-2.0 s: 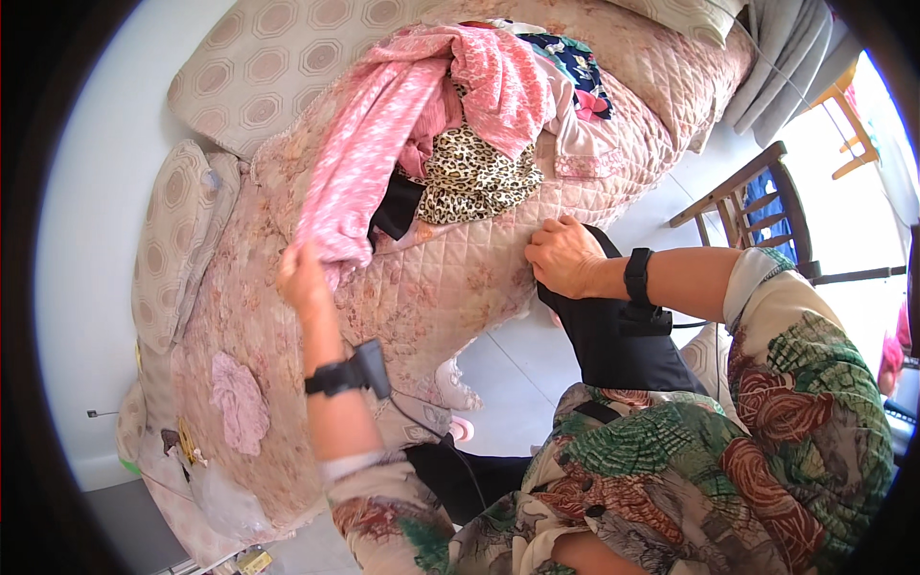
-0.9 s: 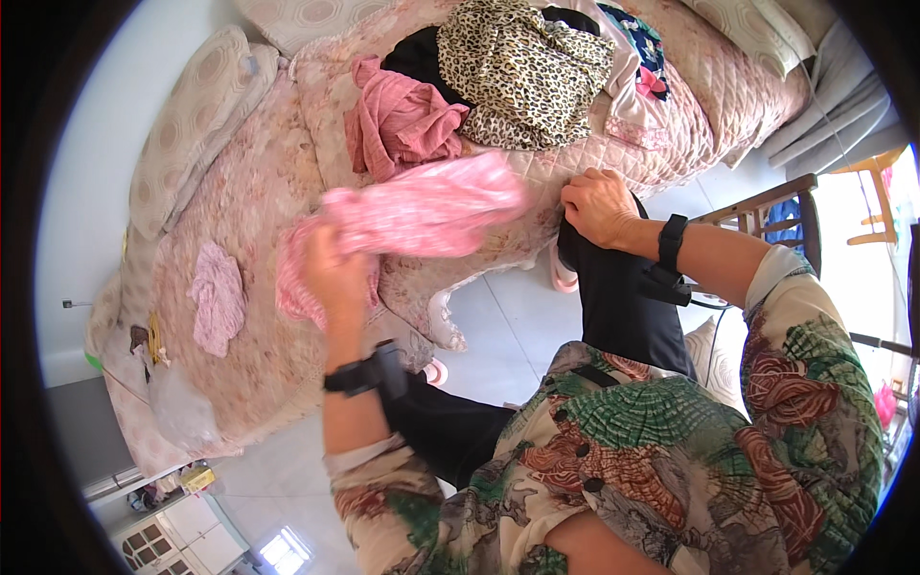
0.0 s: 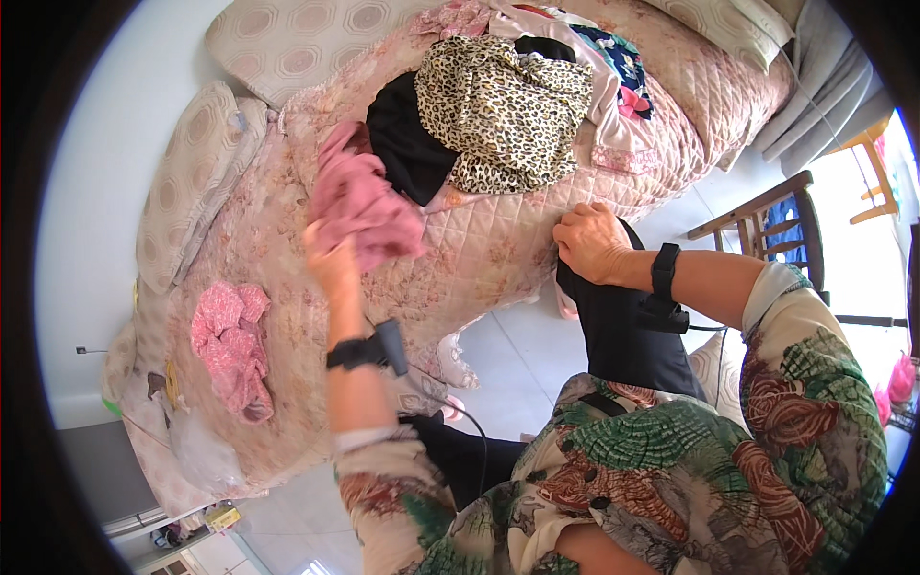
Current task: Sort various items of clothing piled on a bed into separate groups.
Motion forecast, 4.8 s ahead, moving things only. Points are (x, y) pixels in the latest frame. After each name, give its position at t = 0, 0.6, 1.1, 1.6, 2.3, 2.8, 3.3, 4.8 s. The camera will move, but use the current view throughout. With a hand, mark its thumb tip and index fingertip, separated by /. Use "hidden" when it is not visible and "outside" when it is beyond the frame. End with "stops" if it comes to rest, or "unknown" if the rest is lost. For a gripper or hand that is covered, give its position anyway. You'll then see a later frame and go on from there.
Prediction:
dusty rose garment: (359, 204) (227, 375) (268, 344) (268, 344) (268, 344) (268, 344) (268, 344) hidden
leopard print garment: (503, 115) (503, 115) (523, 99) (326, 232) (267, 351) (243, 375) (289, 405) (289, 405)
left hand: (340, 236)/(321, 225) (280, 308)/(252, 286) (503, 175)/(500, 141) (161, 296)/(157, 285) (365, 319)/(338, 280) (288, 394)/(274, 373) (444, 171)/(400, 145) (390, 329)/(386, 307)

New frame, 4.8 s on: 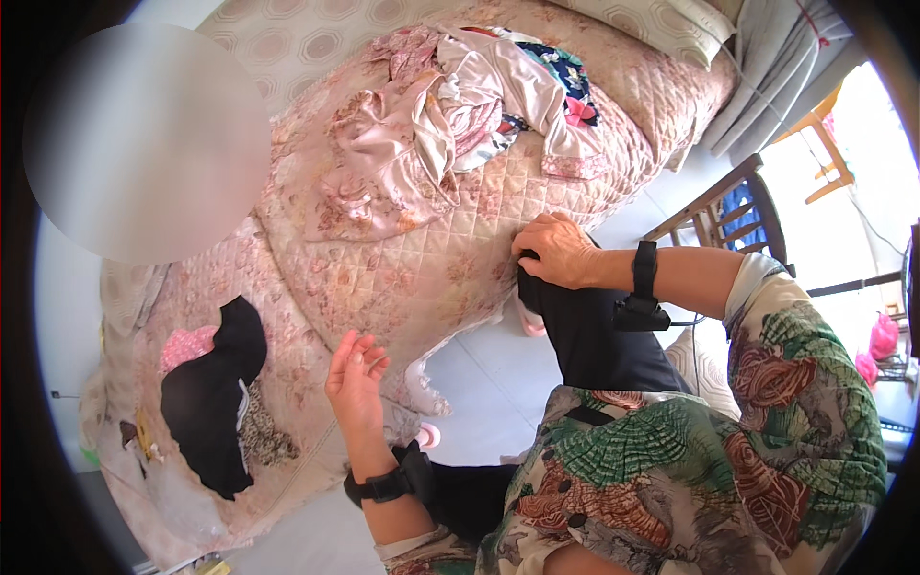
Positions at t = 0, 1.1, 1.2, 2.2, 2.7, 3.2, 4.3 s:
pale pink floral satin garment: (385, 161) (354, 299) (350, 307) (206, 408) stops
pink and white patterned garment: (482, 93) (482, 93) (482, 93) (482, 93) (482, 93) (433, 99) (288, 174)
left hand: (357, 356)/(351, 334) (353, 376)/(351, 353) (356, 374)/(355, 353) (350, 363)/(351, 350) (368, 364)/(368, 352) stops
right hand: (526, 257)/(526, 251) (394, 296)/(372, 274) (386, 301)/(368, 281) unknown

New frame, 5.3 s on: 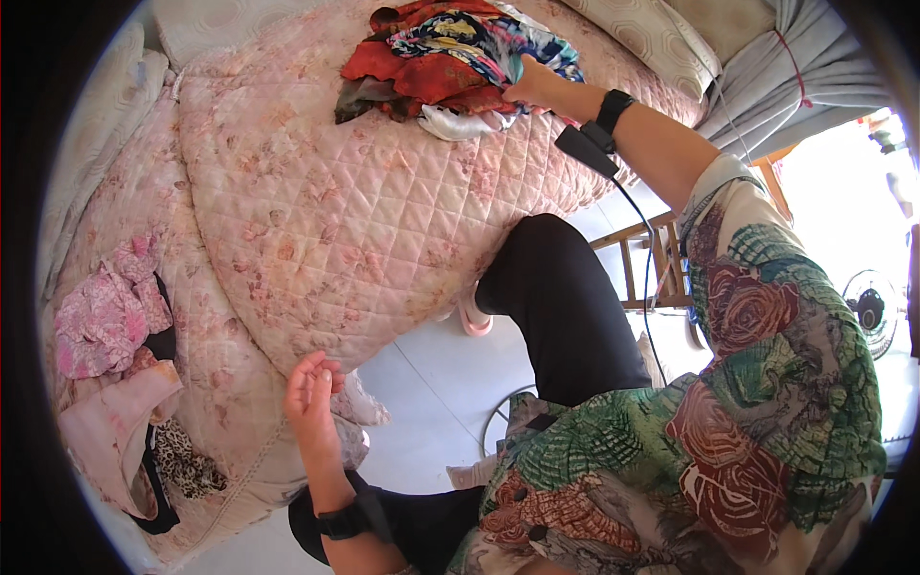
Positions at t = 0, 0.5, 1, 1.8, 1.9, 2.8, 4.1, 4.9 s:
navy floral garment: (482, 43) (476, 23) hidden (75, 390) stops
red patterned garment: (410, 75) (410, 75) (410, 75) (305, 232) (283, 294) hidden (111, 231) (111, 231)
white printed garment with mauve trim: (463, 122) (463, 122) (463, 122) (463, 122) (463, 122) hidden (378, 255) (104, 335)
left hand: (324, 372)/(321, 355) (319, 377)/(317, 356) (300, 388)/(298, 368) (316, 371)/(311, 353) (315, 375)/(311, 357) (320, 373)/(315, 353) (328, 372)/(325, 352) (315, 373)/(307, 353)
right hand: (502, 95)/(520, 77) outside unknown

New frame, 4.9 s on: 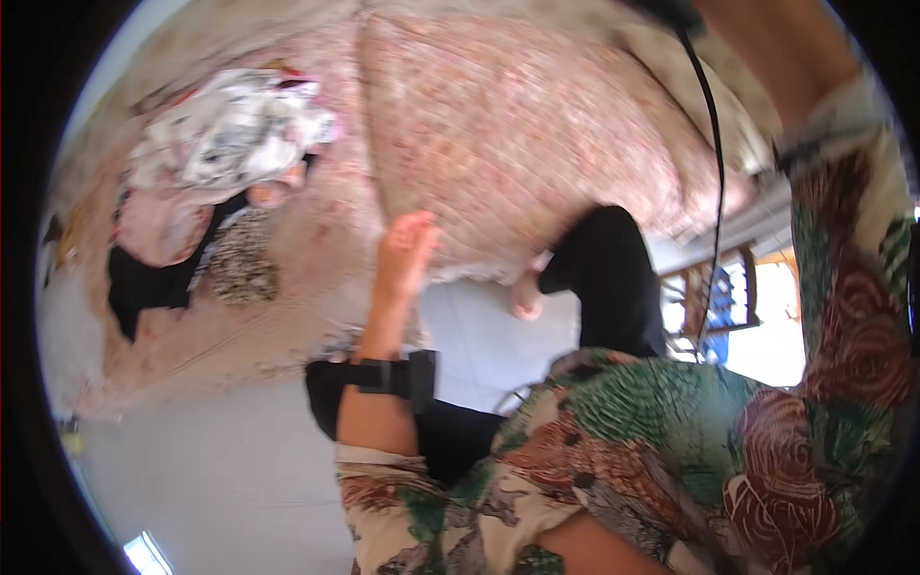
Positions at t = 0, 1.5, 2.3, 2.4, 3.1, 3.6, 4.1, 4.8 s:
pale pink floral satin garment: (165, 223) (165, 223) (165, 223) (165, 223) (187, 214) (321, 211) (394, 239) (413, 271)
white printed garment with mauve trim: (237, 132) (237, 132) (488, 78) (531, 93) (612, 177) stops
left hand: (423, 240)/(420, 228) (270, 180)/(253, 159) (494, 10)/(485, 12) (548, 14)/(536, 15) (171, 224)/(143, 243) (386, 258)/(384, 258) (532, 331)/(528, 332) (366, 242)/(361, 244)
right hand: outside (464, 294)/(461, 295) (457, 297)/(452, 300) (458, 298)/(453, 300) (467, 302)/(457, 305) (460, 291)/(448, 290) (459, 275)/(439, 274) (485, 316)/(484, 313)

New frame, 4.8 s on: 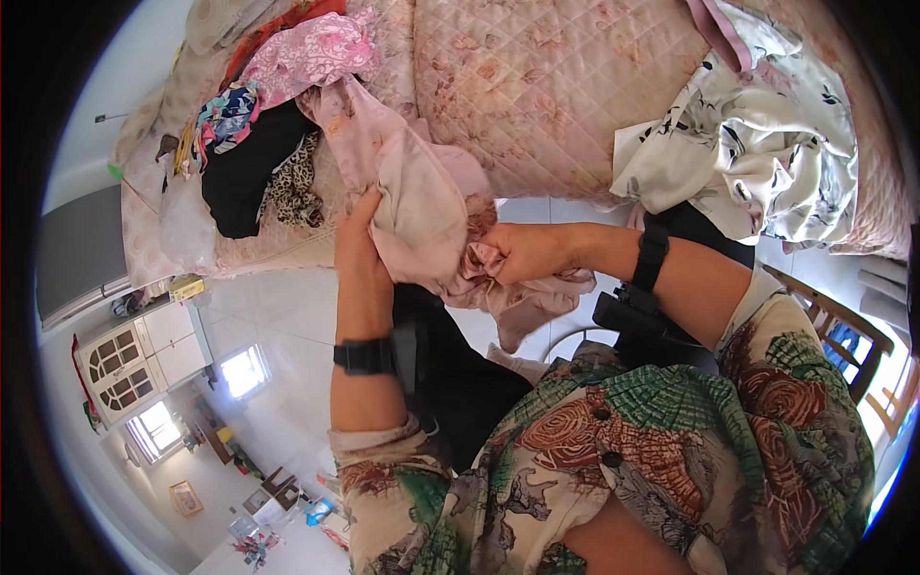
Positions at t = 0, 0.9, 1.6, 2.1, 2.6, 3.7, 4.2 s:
pale pink floral satin garment: (431, 216) outside (669, 9) (669, 9) (669, 9) (669, 9) hidden
navy floral garment: (227, 115) (227, 115) (227, 115) (227, 115) (227, 115) outside (572, 120)
left hand: (377, 188)/(392, 176) (325, 241)/(310, 216) (259, 154)/(240, 129) (98, 345)/(80, 325) (114, 158)/(109, 148) unknown
right hand: (499, 283)/(499, 279) (677, 48)/(655, 34) (506, 211)/(495, 200) (501, 242)/(490, 236) (506, 239)/(495, 232) (497, 239)/(487, 234) (519, 205)/(508, 193)

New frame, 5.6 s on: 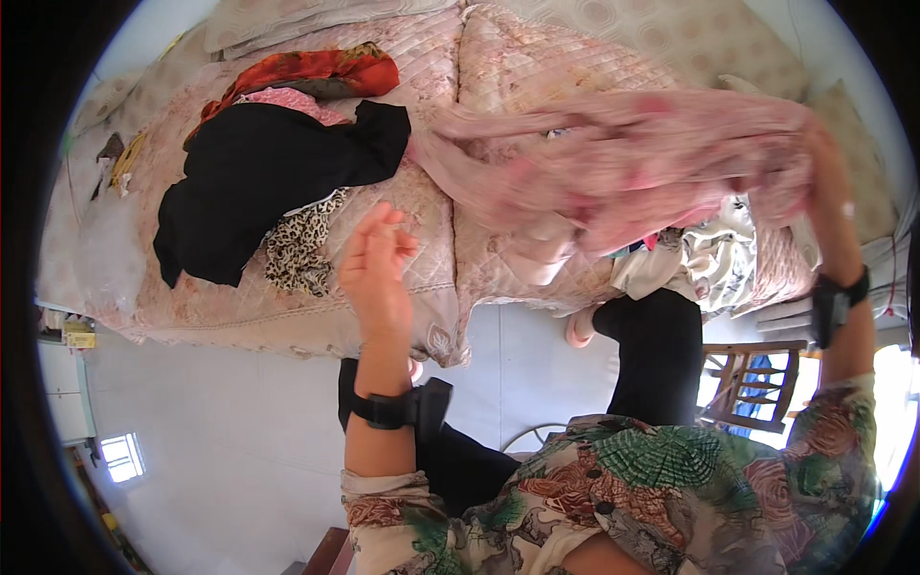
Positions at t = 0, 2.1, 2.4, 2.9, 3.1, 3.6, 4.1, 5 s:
dusty rose garment: hidden (299, 144) (299, 144) (299, 144) (299, 144) (299, 144) (223, 193) (693, 83)
leopard print garment: (302, 247) (302, 247) (302, 247) (240, 202) (314, 100) (699, 95) (610, 69) (610, 69)
black garment: (252, 180) (694, 132) (375, 256) stops
pink and white patterned garment: (632, 165) (651, 261) stops
left hand: (390, 233)/(388, 210) (390, 214)/(395, 201) (388, 219)/(393, 205) (366, 219)/(370, 205) (373, 221)/(377, 208) (399, 217)/(404, 203) (385, 217)/(390, 208) (409, 217)/(416, 204)
right hand: (806, 133)/(791, 114) (852, 87)/(858, 79) (478, 54)/(461, 32) (275, 184)/(268, 166) outside (724, 74)/(722, 61) (298, 185)/(282, 170) (735, 97)/(728, 85)

